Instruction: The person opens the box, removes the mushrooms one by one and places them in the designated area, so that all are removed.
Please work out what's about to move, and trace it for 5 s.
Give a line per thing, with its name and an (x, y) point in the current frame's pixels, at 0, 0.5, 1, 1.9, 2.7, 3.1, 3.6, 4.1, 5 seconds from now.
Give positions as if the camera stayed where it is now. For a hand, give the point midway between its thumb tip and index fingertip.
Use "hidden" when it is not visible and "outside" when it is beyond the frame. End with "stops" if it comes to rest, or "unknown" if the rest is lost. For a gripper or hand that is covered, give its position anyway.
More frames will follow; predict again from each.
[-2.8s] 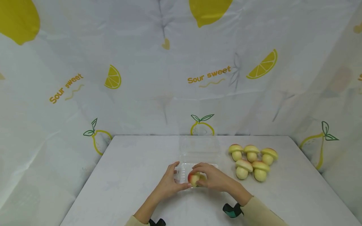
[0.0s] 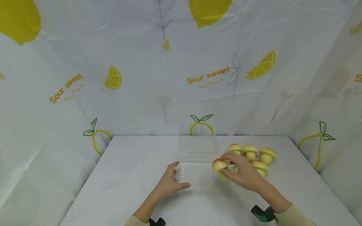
yellow toy mushroom with reddish cap: (222, 168) (232, 166) (243, 163) (264, 159) (276, 164) (277, 167) (278, 171) stops
right hand: (224, 167) (236, 163) (248, 161) (269, 156) (282, 159) (283, 163) (284, 165) stops

